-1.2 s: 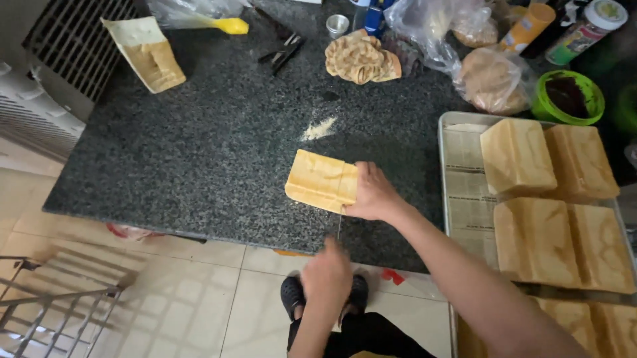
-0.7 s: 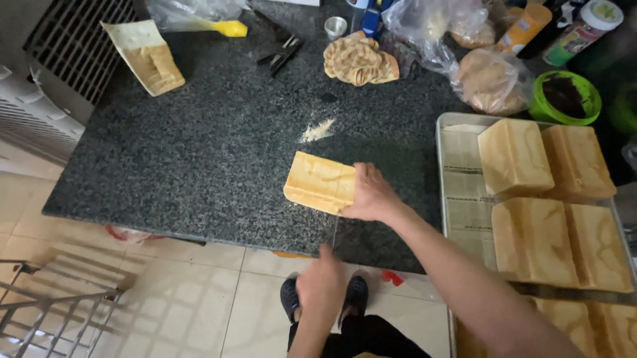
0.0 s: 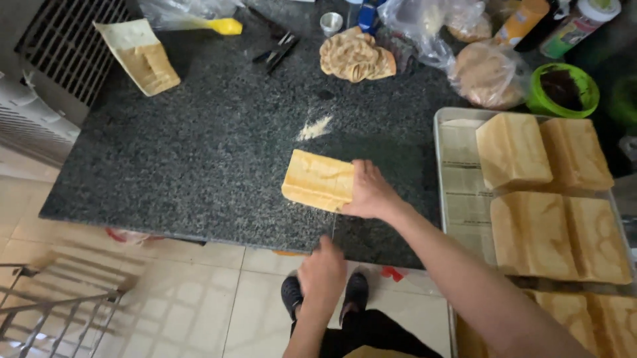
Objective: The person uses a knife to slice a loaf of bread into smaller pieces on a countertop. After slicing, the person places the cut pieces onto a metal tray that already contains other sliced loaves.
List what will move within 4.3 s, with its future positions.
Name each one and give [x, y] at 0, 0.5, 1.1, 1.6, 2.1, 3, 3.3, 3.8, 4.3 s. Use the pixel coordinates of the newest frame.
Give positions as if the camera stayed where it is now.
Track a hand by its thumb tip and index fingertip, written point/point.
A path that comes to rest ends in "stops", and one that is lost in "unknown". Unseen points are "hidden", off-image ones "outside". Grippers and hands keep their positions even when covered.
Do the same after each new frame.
long bread knife with green tip: [333, 225] [354, 206] [353, 212] [353, 213] [351, 225] [350, 221] [347, 235] [348, 219] [342, 243]
left hand: [335, 254]/[328, 251] [354, 244]/[346, 243] [355, 248]/[346, 254] [350, 251]/[344, 252] [353, 268]/[345, 272] [352, 257]/[345, 260] [347, 271]/[343, 277] [351, 251]/[343, 252] [341, 279]/[338, 283]
right hand: [343, 211]/[353, 168] [371, 157]/[368, 153] [367, 166]/[358, 161] [365, 168]/[352, 169] [364, 168]/[353, 171] [366, 169]/[358, 164] stops

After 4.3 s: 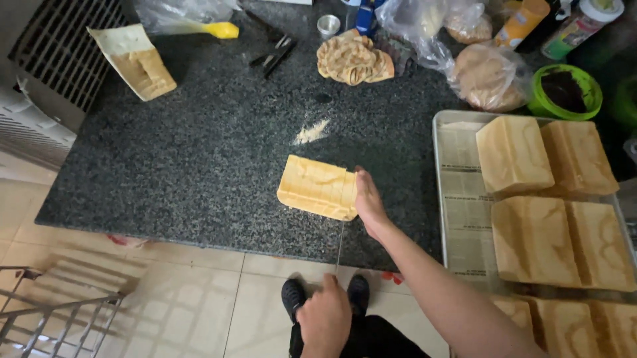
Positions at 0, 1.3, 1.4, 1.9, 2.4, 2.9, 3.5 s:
golden bread loaf: [318, 187] [321, 188] [323, 190] [320, 186] [330, 190] [414, 168] [506, 239]
long bread knife with green tip: [339, 249] [350, 209] [335, 221] [220, 187] [220, 184] [220, 184] hidden
left hand: [338, 286]/[334, 289] [349, 245]/[342, 249] [331, 252]/[323, 245] [226, 211]/[209, 195] [304, 173]/[293, 176] [401, 145]/[383, 133] [506, 196]/[502, 197]
right hand: [362, 175]/[354, 168] [372, 175]/[364, 169] [377, 183]/[372, 172] [342, 216]/[365, 192] [367, 187]/[374, 183] [449, 181]/[437, 181] [528, 272]/[520, 275]

